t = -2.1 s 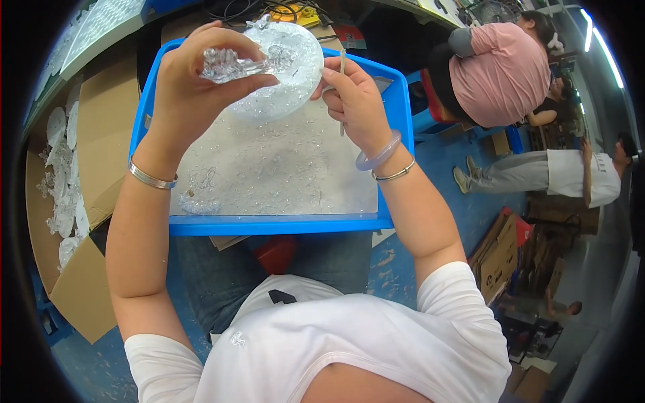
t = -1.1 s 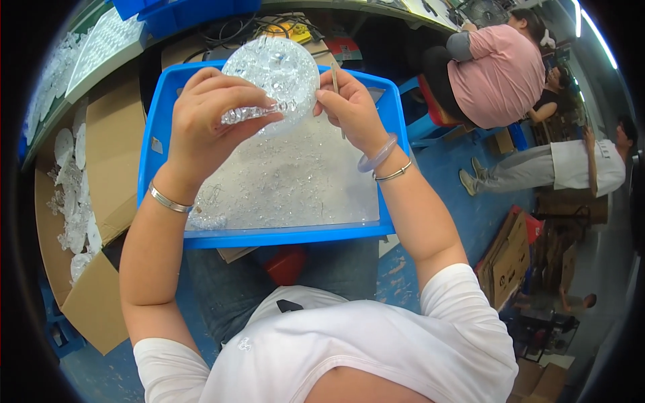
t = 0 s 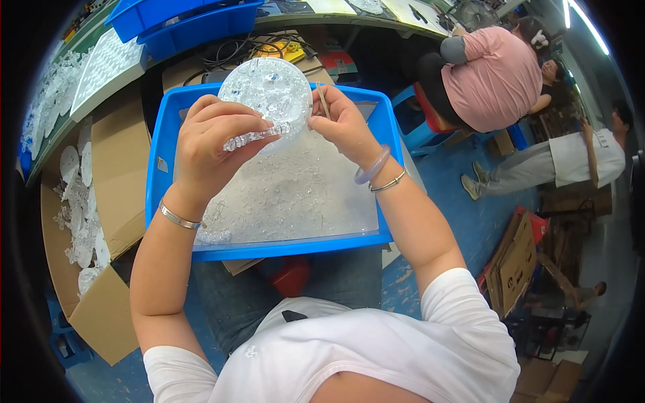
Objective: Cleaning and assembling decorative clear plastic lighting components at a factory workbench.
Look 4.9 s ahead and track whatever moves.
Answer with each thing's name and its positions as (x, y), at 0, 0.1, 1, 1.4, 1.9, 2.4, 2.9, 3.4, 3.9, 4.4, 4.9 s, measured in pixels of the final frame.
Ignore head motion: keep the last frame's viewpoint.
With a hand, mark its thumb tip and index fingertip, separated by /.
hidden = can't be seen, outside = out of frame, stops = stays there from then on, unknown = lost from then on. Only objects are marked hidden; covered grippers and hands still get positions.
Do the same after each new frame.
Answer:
thin stick-like scraping tool: (326, 108) (325, 107) (325, 106) (328, 104) (321, 111) (320, 105) (310, 119) (326, 101) (317, 106) (318, 104) (327, 99)
left hand: (269, 139)/(267, 127) (270, 139)/(268, 127) (269, 136)/(265, 124) (270, 138)/(266, 125) (267, 142)/(263, 133) (266, 129)/(260, 120) (266, 127)/(257, 117) (268, 128)/(257, 119) stops
right hand: (306, 116)/(303, 103) (305, 115)/(304, 102) (308, 116)/(303, 102) (310, 115)/(307, 104) (304, 121)/(299, 106) (304, 119)/(297, 93) (294, 133)/(290, 90) (308, 111)/(298, 94) (302, 122)/(295, 98) (307, 111)/(298, 98) (316, 102)/(305, 104)

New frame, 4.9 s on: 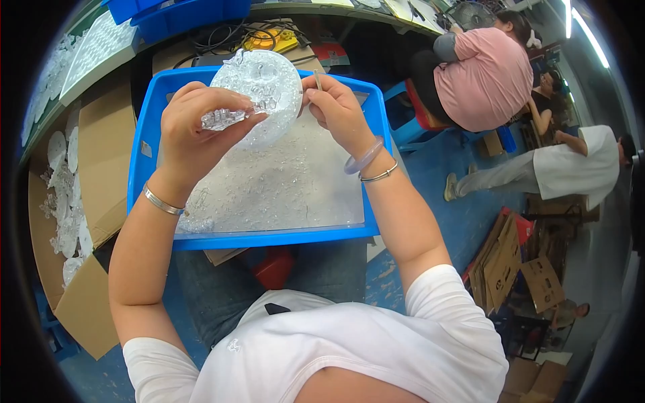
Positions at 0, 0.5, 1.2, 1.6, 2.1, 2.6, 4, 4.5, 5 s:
thin stick-like scraping tool: (319, 88) (323, 92) (322, 87) (322, 89) (323, 101) (322, 94) (330, 94) (325, 104) (324, 105)
right hand: (308, 90)/(297, 91) (302, 100)/(296, 88) (307, 94)/(299, 92) (306, 96)/(297, 90) stops

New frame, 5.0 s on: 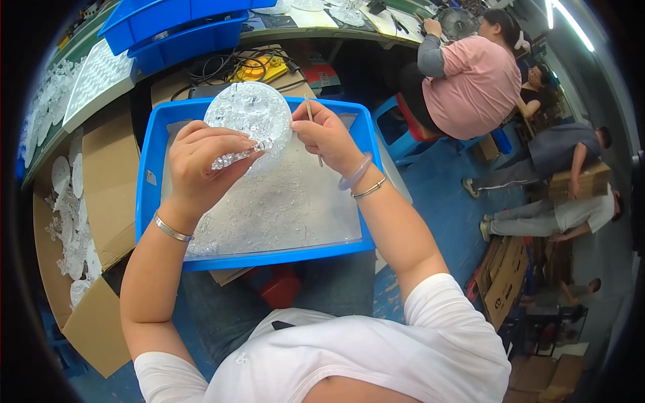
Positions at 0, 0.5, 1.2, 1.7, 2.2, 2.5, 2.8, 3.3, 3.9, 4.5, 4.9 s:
clear plastic ornament with round base: (247, 127) (247, 126) (251, 128) (252, 128) (266, 145) (259, 132) (258, 105) (249, 108) (243, 123) (240, 127) (250, 130)
thin stick-like scraping tool: (313, 129) (313, 129) (315, 126) (327, 119) (318, 131) (321, 123) (329, 118) (324, 122) (344, 113) (360, 180) (368, 142)
left hand: (256, 155)/(251, 147) (255, 153)/(249, 146) (259, 156)/(254, 149) (257, 155)/(251, 150) (271, 190)/(258, 165) (245, 136)/(222, 95) (230, 113)/(217, 76) (210, 100)/(210, 76) (178, 96)/(195, 83) (165, 101)/(181, 88) (177, 109)/(188, 90)
right hand: (294, 125)/(296, 123) (293, 124)/(294, 121) (292, 125)/(298, 124) (310, 111)/(305, 112) (304, 104)/(297, 117) (305, 105)/(301, 116) (313, 102)/(303, 102) (307, 106)/(294, 105) (364, 86)/(341, 93) (393, 131)/(356, 144) (380, 125)/(339, 148)

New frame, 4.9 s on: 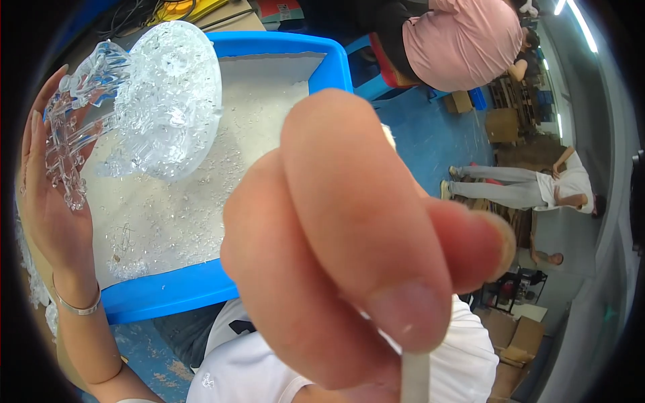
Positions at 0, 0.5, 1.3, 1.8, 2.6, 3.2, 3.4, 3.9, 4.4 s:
clear plastic ornament with round base: (146, 105) (138, 112) (110, 104) (121, 114) (130, 121) (139, 124) (145, 121) (140, 124) (153, 137)
thin stick-like scraping tool: (414, 375) (377, 344) (264, 72) (263, 80) (257, 90) (240, 67) (241, 65) (239, 70) (230, 70)
right hand: (479, 248)/(272, 279) (436, 204)/(281, 248) (228, 64)/(208, 63) (215, 84)/(210, 79) (212, 70)/(213, 67) (204, 74)/(213, 86) (206, 73)/(216, 90) (206, 80)/(205, 89) (207, 80)/(211, 103)

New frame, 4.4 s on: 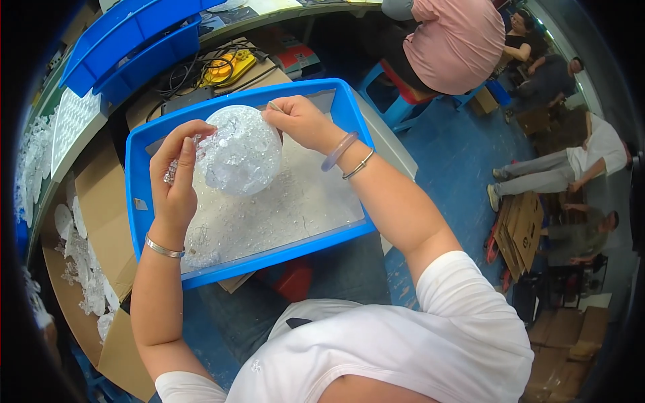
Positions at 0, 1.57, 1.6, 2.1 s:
clear plastic ornament with round base: (231, 151) (242, 162) (241, 162) (234, 160)
left hand: (188, 139)/(208, 130) (207, 147)/(223, 143) (209, 149)/(225, 144) (201, 139)/(216, 137)

